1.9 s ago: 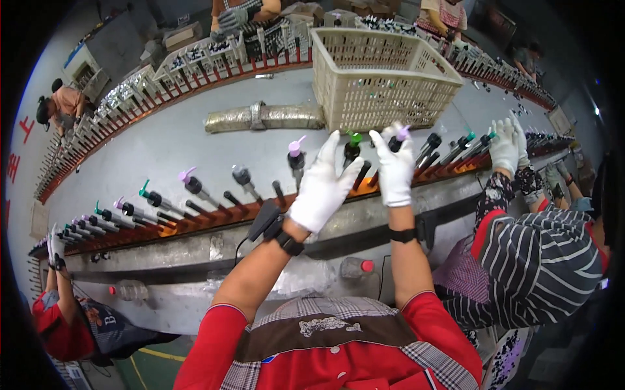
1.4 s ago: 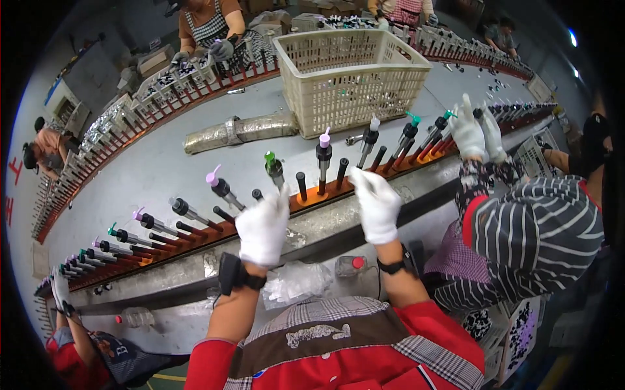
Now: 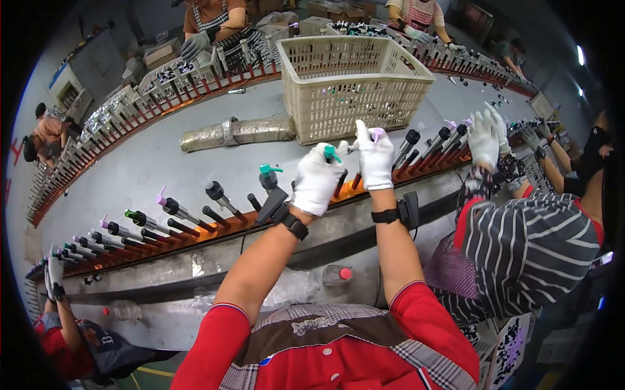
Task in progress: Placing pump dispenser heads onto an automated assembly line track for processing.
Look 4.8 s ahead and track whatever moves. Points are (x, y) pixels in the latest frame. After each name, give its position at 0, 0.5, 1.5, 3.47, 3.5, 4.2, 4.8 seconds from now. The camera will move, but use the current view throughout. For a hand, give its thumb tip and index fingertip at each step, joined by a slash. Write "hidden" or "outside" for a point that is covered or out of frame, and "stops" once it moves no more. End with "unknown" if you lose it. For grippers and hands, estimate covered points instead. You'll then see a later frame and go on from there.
teal pump head: (330, 154) (313, 149) (313, 149) hidden hidden hidden hidden
purple pump head: (377, 136) (358, 135) (358, 135) hidden hidden hidden hidden
teal pump head with silver collar: hidden hidden hidden (396, 132) (392, 132) (329, 105) (329, 105)
purple pump head: hidden hidden hidden (515, 104) (514, 104) (490, 67) (490, 67)
left hand: (342, 149)/(334, 159) (329, 187)/(320, 205) (416, 157)/(407, 152) (463, 121)/(455, 118) (462, 120)/(454, 118) (463, 152)/(456, 163) (474, 158)/(467, 170)
right hand: (359, 123)/(359, 138) (401, 164)/(403, 158) (449, 131)/(457, 129) (462, 100)/(461, 107) (462, 100)/(461, 108) (468, 108)/(463, 106) (466, 98)/(461, 98)

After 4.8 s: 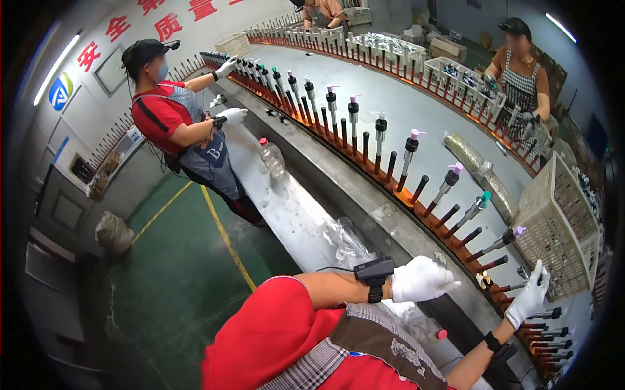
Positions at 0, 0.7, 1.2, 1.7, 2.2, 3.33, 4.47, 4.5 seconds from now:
clear pump head with black collar: hidden hidden (534, 213) (515, 193) (469, 180) (469, 180) hidden hidden
purple pump head: hidden hidden (565, 254) (551, 229) (516, 215) (516, 215) hidden hidden
left hand: (456, 285)/(439, 284) (420, 246)/(409, 252) (466, 237)/(466, 229) (528, 195)/(520, 205) (482, 220)/(469, 225) (534, 212)/(525, 223) (520, 241)/(511, 238) (512, 245)/(504, 243)
right hand: (539, 264)/(539, 265) (505, 305)/(503, 304) (530, 304)/(540, 303) (545, 209)/(540, 217) (543, 289)/(553, 289) (548, 220)/(540, 232) (551, 278)/(553, 277) (549, 292)/(552, 289)

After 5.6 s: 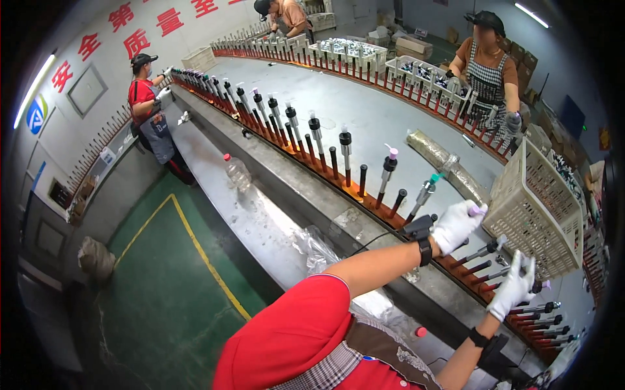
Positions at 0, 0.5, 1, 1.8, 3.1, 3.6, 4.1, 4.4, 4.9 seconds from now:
purple pump head: (475, 211) (435, 181) (378, 155) (378, 155) hidden hidden hidden hidden hidden
clear pump head with black collar: (494, 246) (494, 246) (419, 174) (363, 145) hidden hidden hidden hidden hidden
clear pump head with black collar: (557, 306) (557, 306) (454, 201) (392, 164) hidden hidden hidden hidden hidden
purple pump head: (539, 286) (539, 286) (539, 286) (433, 184) hidden hidden hidden hidden hidden
teal pump head: hidden hidden (562, 312) (562, 312) hidden (467, 202) (430, 174) (359, 141) (359, 141)
purple pump head: hidden hidden hidden (556, 307) hidden (491, 222) (387, 160) stops
clear pump head with black collar: hidden hidden hidden hidden hidden hidden (484, 230) (484, 230) (423, 191)
teal pump head: hidden hidden hidden hidden hidden hidden (512, 251) (512, 251) (459, 213)
left hand: (485, 212)/(477, 217) (436, 193)/(424, 195) (431, 173)/(423, 181) (455, 186)/(446, 197) (426, 233)/(420, 236) (474, 218)/(462, 218) (421, 187)/(412, 190) (452, 219)/(445, 202) (432, 191)/(422, 193)
right hand: (520, 253)/(532, 258) (483, 269)/(496, 269) (440, 189)/(444, 195) (463, 197)/(461, 206) (482, 293)/(484, 288) (475, 225)/(488, 221) (444, 239)/(446, 237) (485, 247)/(508, 251) (457, 223)/(459, 221)

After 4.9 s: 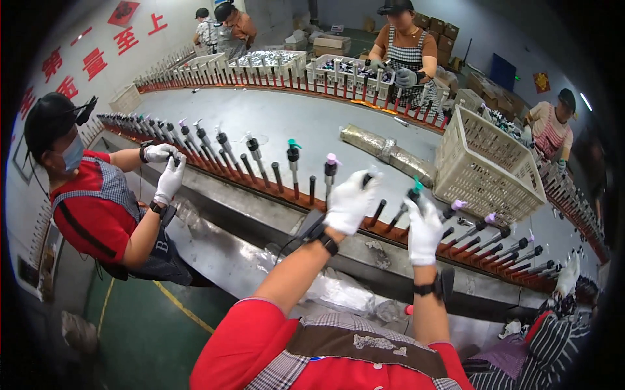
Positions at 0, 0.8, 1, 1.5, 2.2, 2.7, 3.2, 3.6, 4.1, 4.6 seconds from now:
clear pump head with black collar: (369, 179) (310, 157) (310, 157) hidden hidden hidden hidden hidden hidden hidden
teal pump head: (415, 191) (383, 175) (383, 175) (383, 175) hidden hidden hidden hidden hidden hidden
purple pump head: (452, 210) (410, 187) (416, 186) (416, 186) (416, 186) (416, 186) hidden hidden hidden hidden
purple pump head: (483, 223) (447, 200) (452, 201) (452, 201) (452, 201) (452, 201) hidden hidden hidden hidden
clear pump head with black collar: hidden (469, 212) (469, 212) (422, 190) (355, 172) (355, 172) (355, 172) hidden hidden hidden
purple pump head: hidden (496, 225) (496, 225) (458, 206) (395, 189) (395, 189) (395, 189) (395, 189) hidden hidden
purple pump head: hidden hidden hidden (528, 246) (528, 246) (528, 246) (528, 246) (528, 246) (351, 173) (296, 168)
left hand: (378, 176)/(368, 181) (397, 179)/(388, 183) (374, 208)/(363, 217) (426, 184)/(417, 196) (451, 202)/(439, 208) (441, 220)/(430, 198) (407, 193)/(398, 200) (419, 192)/(406, 181) (355, 180)/(347, 181) (363, 162)/(355, 174)
right hand: (412, 201)/(414, 197) (413, 187)/(415, 195) (447, 243)/(454, 237) (439, 196)/(442, 200) (466, 211)/(459, 218) (481, 236)/(501, 233) (465, 217)/(467, 214) (474, 214)/(499, 212) (458, 220)/(460, 211) (380, 193)/(397, 175)

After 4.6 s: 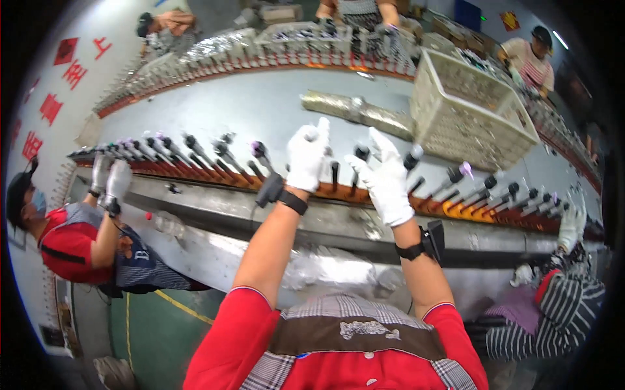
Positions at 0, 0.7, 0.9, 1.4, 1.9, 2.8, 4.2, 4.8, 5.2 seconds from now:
purple pump head: (458, 173) (458, 173) (458, 173) (458, 173) (283, 133) (207, 132) hidden hidden hidden
purple pump head: hidden hidden (513, 186) (513, 186) (513, 186) (396, 137) (250, 133) hidden hidden
purple pump head: hidden hidden hidden hidden hidden hidden (453, 168) (453, 168) (365, 126)
teal pump head: hidden hidden hidden hidden hidden hidden (488, 178) (488, 178) (429, 136)
left hand: (330, 127)/(324, 142) (346, 170)/(334, 153) (334, 127)/(330, 139) (299, 169)/(294, 170) (294, 124)/(295, 133) (300, 124)/(297, 127) (314, 127)/(311, 133) (328, 169)/(327, 166) (366, 126)/(365, 135)
right hand: (354, 158)/(371, 135) (440, 187)/(464, 185) (405, 137)/(406, 145) (410, 202)/(417, 196) (368, 126)/(371, 128) (375, 126)/(380, 136) (395, 149)/(404, 147) (426, 170)/(447, 167) (396, 124)/(394, 138)

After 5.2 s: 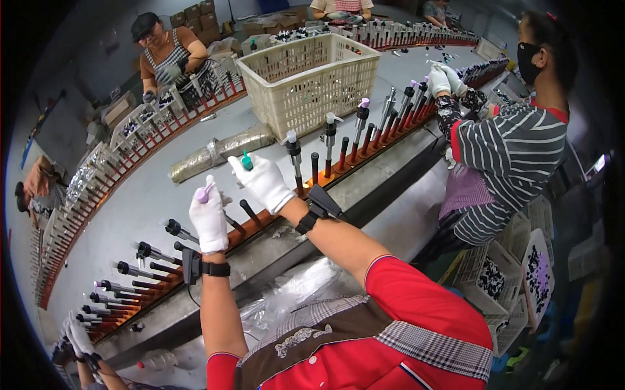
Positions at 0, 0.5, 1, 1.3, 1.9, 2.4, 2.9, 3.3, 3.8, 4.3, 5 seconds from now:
purple pump head: (203, 195) (131, 252) (131, 252) (131, 252) hidden hidden hidden hidden hidden hidden hidden
teal pump head: (247, 162) (154, 229) (154, 229) (154, 229) (154, 229) (154, 229) hidden hidden hidden hidden hidden
purple pump head: (362, 110) (362, 110) (362, 110) (255, 156) (209, 197) (167, 227) (135, 262) (135, 262) hidden hidden hidden
silver pump head: hidden (361, 107) (361, 107) (361, 107) (361, 107) (361, 107) (155, 223) (148, 251) hidden hidden hidden
purple pump head: hidden hidden hidden (364, 106) (364, 106) (364, 106) (235, 164) (216, 197) (216, 197) (216, 197) hidden
purple pump head: hidden hidden hidden hidden hidden hidden (351, 116) (351, 116) (351, 116) (254, 163) (194, 207)
purple pump head: hidden hidden hidden hidden hidden hidden (373, 105) (373, 105) (373, 105) (292, 136) (232, 179)
left hand: (213, 183)/(219, 190) (219, 191)/(207, 191) (195, 234)/(192, 241) (178, 196)/(182, 202) (208, 220)/(196, 212) (177, 224)/(183, 233) (164, 205)/(173, 212) (225, 230)/(220, 223) (211, 200)/(212, 210) (259, 159)/(259, 160) (293, 142)/(291, 146)
right hand: (232, 163)/(240, 172) (292, 159)/(306, 141) (269, 186)/(272, 177) (238, 164)/(244, 161) (290, 162)/(303, 147) (260, 171)/(264, 165) (221, 168)/(230, 176) (297, 158)/(311, 138) (245, 178)/(246, 173) (269, 134)/(272, 147) (301, 121)/(303, 122)

